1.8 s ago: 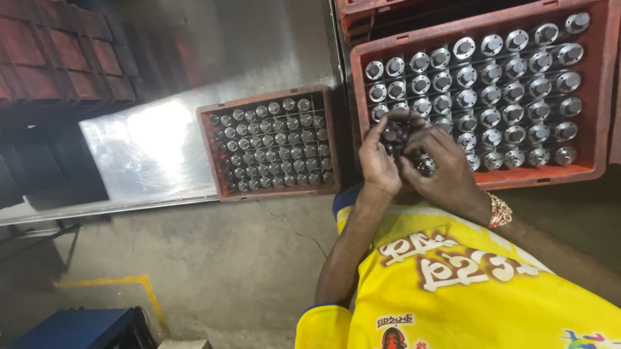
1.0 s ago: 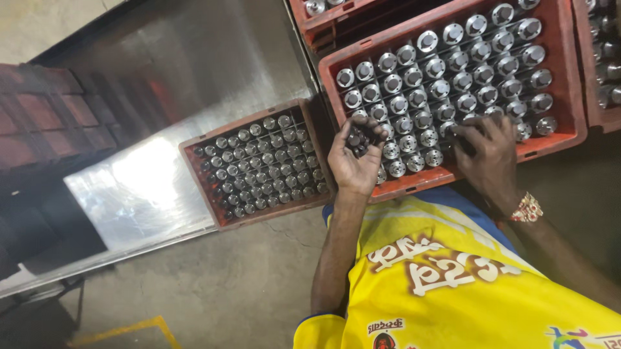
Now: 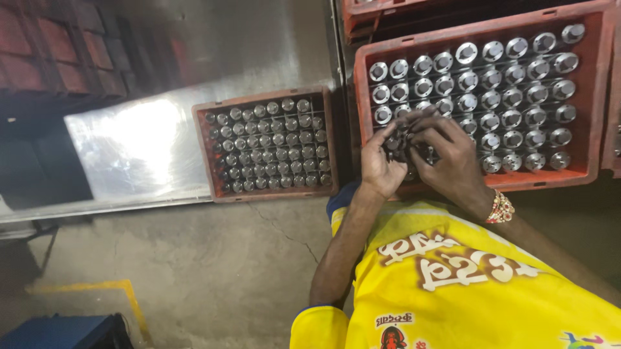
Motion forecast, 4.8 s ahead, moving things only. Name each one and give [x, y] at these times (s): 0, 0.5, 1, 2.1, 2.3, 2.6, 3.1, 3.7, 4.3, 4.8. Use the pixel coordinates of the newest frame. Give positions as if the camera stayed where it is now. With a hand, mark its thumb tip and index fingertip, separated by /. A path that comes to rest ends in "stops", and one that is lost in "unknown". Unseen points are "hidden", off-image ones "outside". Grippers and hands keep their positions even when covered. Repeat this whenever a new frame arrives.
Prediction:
handful of small dark caps: [397, 143] [397, 141] [391, 139] [382, 138] [379, 137] [376, 136] [377, 141] [371, 138] [364, 140] [371, 144]
left hand: [392, 123]/[417, 112] [388, 121]/[412, 116] [382, 121]/[404, 116] [373, 121]/[395, 115] [369, 122]/[390, 114] [365, 122]/[385, 113] [366, 124]/[389, 110] [364, 120]/[386, 110] [355, 121]/[375, 110] [362, 125]/[385, 110]
right hand: [413, 151]/[417, 140] [450, 153]/[459, 143] [450, 180]/[447, 157] [432, 158]/[431, 146] [434, 157]/[435, 148] [431, 146]/[431, 135] [421, 140]/[427, 134] [426, 165]/[421, 155] [430, 182]/[419, 158] [412, 156]/[413, 148]

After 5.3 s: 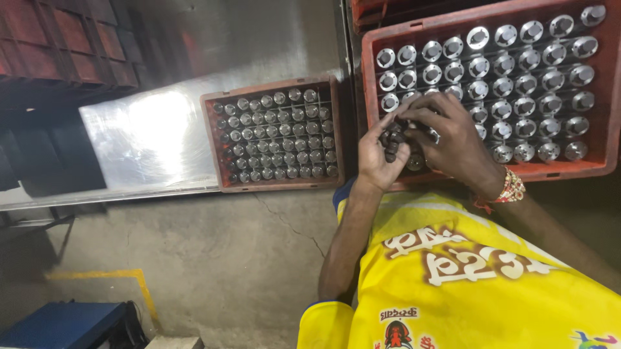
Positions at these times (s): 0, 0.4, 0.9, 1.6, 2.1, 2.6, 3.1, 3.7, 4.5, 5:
handful of small dark caps: [392, 138] [380, 137] [365, 135] [367, 132] [365, 131] [364, 134] [360, 138] [383, 138] [389, 128] [387, 126]
left hand: [389, 115]/[410, 101] [374, 111]/[400, 93] [356, 113]/[379, 94] [353, 116]/[372, 108] [352, 115]/[367, 110] [350, 117]/[365, 114] [349, 122]/[365, 120] [373, 122]/[395, 123] [377, 112]/[394, 114] [375, 112]/[393, 117]
right hand: [411, 130]/[405, 114] [422, 128]/[422, 117] [407, 152]/[408, 132] [376, 153]/[374, 138] [415, 157]/[415, 147] [419, 183]/[406, 168] [402, 173]/[405, 166] [384, 165]/[383, 149] [436, 174]/[442, 163] [428, 173]/[431, 166]

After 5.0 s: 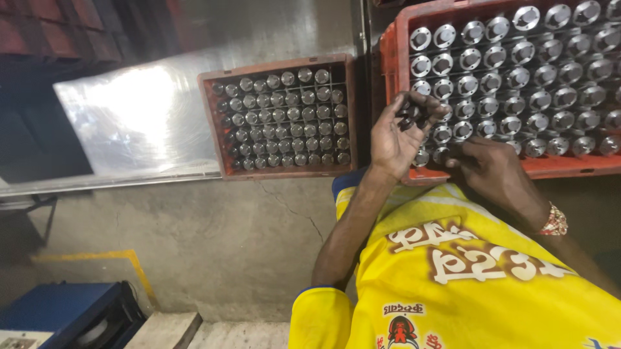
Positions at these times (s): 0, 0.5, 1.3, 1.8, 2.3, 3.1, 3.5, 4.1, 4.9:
handful of small dark caps: [409, 113] [408, 115] [410, 116] [415, 114] [413, 115] [409, 118] [418, 109] [429, 114] [439, 118]
left hand: [397, 97]/[418, 104] [397, 97]/[415, 104] [398, 99]/[423, 96] [400, 96]/[424, 101] [400, 101]/[419, 105] [396, 101]/[415, 106] [405, 95]/[424, 98] [416, 97]/[447, 91] [431, 100]/[457, 105]
right hand: [450, 163]/[453, 156] [449, 153]/[453, 144] [429, 136]/[429, 125] [448, 138]/[452, 129] [469, 171]/[469, 162] [475, 167]/[475, 160] [467, 179]/[465, 170] [439, 139]/[448, 123] [490, 152]/[493, 144]

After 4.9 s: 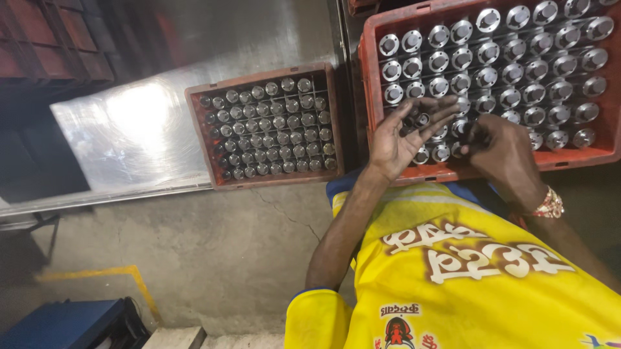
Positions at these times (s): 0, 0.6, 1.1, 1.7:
left hand: [407, 102]/[431, 106] [410, 95]/[434, 97] [408, 89]/[435, 87] [409, 97]/[437, 100]
right hand: [469, 151]/[471, 143] [465, 139]/[471, 131] [447, 118]/[447, 109] [504, 149]/[495, 139]

